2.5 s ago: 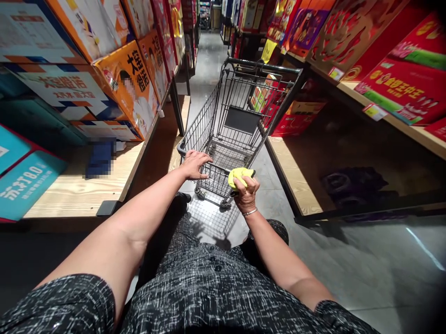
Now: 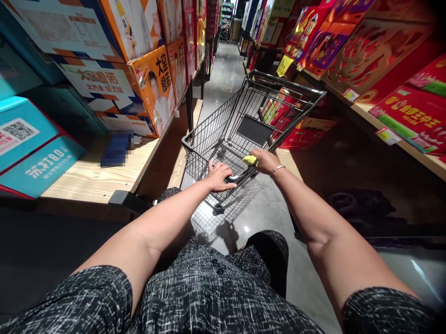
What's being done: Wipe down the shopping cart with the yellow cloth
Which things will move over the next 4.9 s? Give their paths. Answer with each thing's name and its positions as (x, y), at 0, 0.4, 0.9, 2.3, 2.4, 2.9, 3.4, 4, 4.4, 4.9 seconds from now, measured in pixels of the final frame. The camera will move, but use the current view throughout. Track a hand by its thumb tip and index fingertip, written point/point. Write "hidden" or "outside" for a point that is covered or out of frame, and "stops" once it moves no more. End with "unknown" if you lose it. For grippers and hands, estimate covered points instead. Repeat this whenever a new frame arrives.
black wire shopping cart: (242, 139) (245, 139) (265, 147) (282, 162) (283, 163) (278, 159) (278, 163) (276, 163) (265, 160) (264, 161)
yellow cloth: (250, 160) (257, 155) (249, 158) (243, 173) (238, 177) (231, 190) (216, 164) (282, 176) (227, 183) (241, 178)
left hand: (235, 185)/(232, 181) (236, 180)/(229, 181) (219, 166)/(212, 168) (218, 161)/(214, 166) (217, 161)/(213, 166) (206, 155)/(204, 161) (206, 166)/(208, 159) (217, 157)/(214, 155) (223, 152)/(219, 165) (223, 151)/(218, 162)
right hand: (251, 161)/(249, 159) (258, 159)/(258, 157) (242, 164)/(245, 153) (247, 181)/(238, 173) (242, 186)/(234, 179) (236, 195)/(229, 191) (222, 170)/(216, 163) (286, 183)/(280, 175) (231, 188)/(225, 183) (247, 184)/(240, 180)

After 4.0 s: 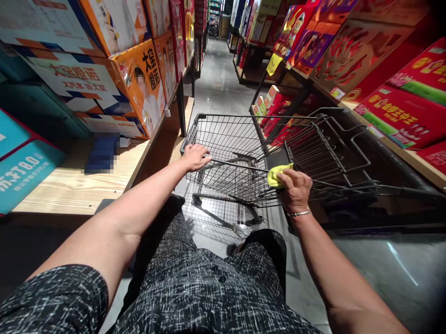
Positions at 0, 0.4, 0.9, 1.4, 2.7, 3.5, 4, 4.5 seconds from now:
black wire shopping cart: (272, 162) (261, 160) (261, 161) (260, 159) (261, 163) (256, 164) stops
yellow cloth: (278, 175) (223, 183) (237, 178) (226, 192) hidden (230, 163) (305, 184) (300, 189)
left hand: (212, 158)/(210, 156) (219, 153)/(215, 166) (219, 152)/(213, 163) (228, 164)/(226, 164) (226, 159)/(223, 164) (222, 165)/(224, 160) (227, 165)/(225, 157) (237, 172)/(238, 162)
right hand: (282, 182)/(276, 174) (227, 188)/(222, 184) (243, 185)/(236, 180) (229, 198)/(226, 197) unknown

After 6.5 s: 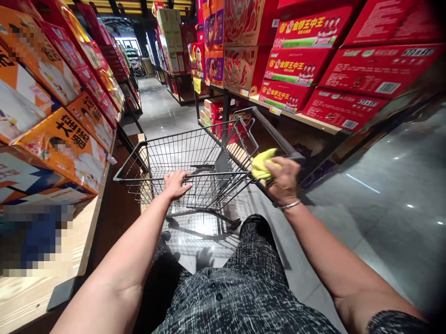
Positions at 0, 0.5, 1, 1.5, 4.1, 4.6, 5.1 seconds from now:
black wire shopping cart: (203, 172) (200, 173) (192, 171) (193, 168) (184, 180) (172, 175) (169, 170)
yellow cloth: (263, 164) (298, 164) (281, 144) (269, 153) (165, 152) (181, 152) (193, 153)
left hand: (191, 184)/(189, 177) (187, 183)/(187, 179) (184, 173)/(184, 178) (188, 172)/(178, 171) (151, 158)/(145, 156) (202, 209)/(188, 209) (185, 197)/(170, 189)
right hand: (267, 172)/(263, 165) (304, 170)/(300, 163) (280, 152)/(280, 144) (273, 158)/(268, 154) (162, 168)/(155, 145) unknown

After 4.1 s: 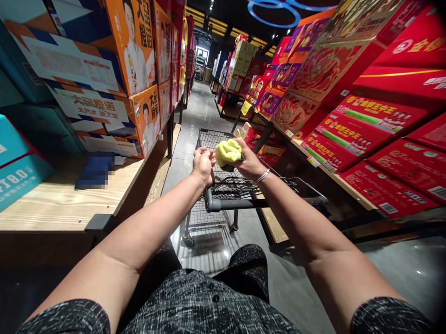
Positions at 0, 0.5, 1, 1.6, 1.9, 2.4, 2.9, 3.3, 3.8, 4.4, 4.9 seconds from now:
black wire shopping cart: (226, 181) (223, 173) (223, 168) (226, 169) (229, 170) (235, 170) (238, 167) (239, 167) (236, 167) (231, 166) (227, 160)
yellow cloth: (227, 152) (233, 158) (238, 163) (246, 173) (289, 179) (204, 172) (285, 192) (259, 185) (211, 175) (298, 204) (268, 170)
left hand: (211, 151)/(207, 147) (238, 213)/(224, 207) (225, 195)/(216, 183) (220, 185)/(206, 175) (221, 183)/(206, 176) (202, 148)/(212, 151) (205, 149)/(212, 161) (196, 142)/(208, 154) (203, 148)/(204, 156) (206, 150)/(210, 145) (262, 208)/(257, 192)

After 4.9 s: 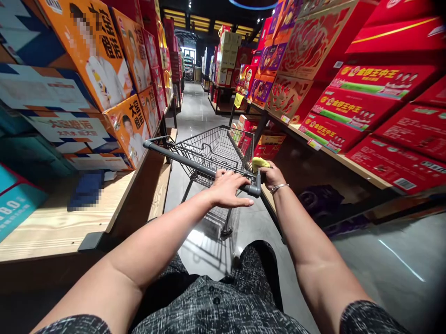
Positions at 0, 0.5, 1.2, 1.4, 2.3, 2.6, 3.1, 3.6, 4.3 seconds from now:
black wire shopping cart: (213, 160) (210, 163) (206, 162) (208, 163) (229, 177) (233, 184) (235, 188) (227, 189) (216, 187)
yellow cloth: (260, 163) (257, 194) (242, 167) (237, 167) (201, 164) (227, 180) (230, 185) (215, 174) (194, 158)
left hand: (254, 205)/(249, 188) (246, 201)/(240, 186) (247, 199)/(240, 186) (235, 185)/(228, 185) (188, 163)/(183, 171) (180, 157)/(173, 163) (180, 154)/(181, 156) (187, 158)/(184, 156) (180, 163)/(169, 143)
right hand: (257, 168)/(261, 163) (250, 201)/(259, 186) (242, 172)/(239, 167) (237, 172)/(236, 169) (199, 170)/(199, 166) (232, 184)/(225, 178) (233, 190)/(229, 181) (214, 179)/(216, 174) (196, 163)/(194, 157)

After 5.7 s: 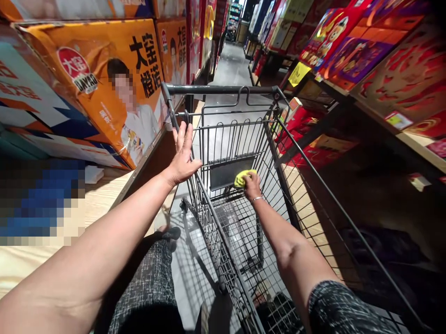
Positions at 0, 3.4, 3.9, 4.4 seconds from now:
black wire shopping cart: (254, 213) (258, 201) (260, 219) (249, 212)
yellow cloth: (243, 178) (262, 219) (217, 221) (214, 232)
left hand: (198, 161)/(194, 123) (219, 136)/(211, 115) (219, 176)/(209, 142) (211, 171)/(203, 138)
right hand: (245, 184)/(241, 177) (257, 220)/(256, 217) (214, 218)/(214, 212) (219, 241)/(212, 229)

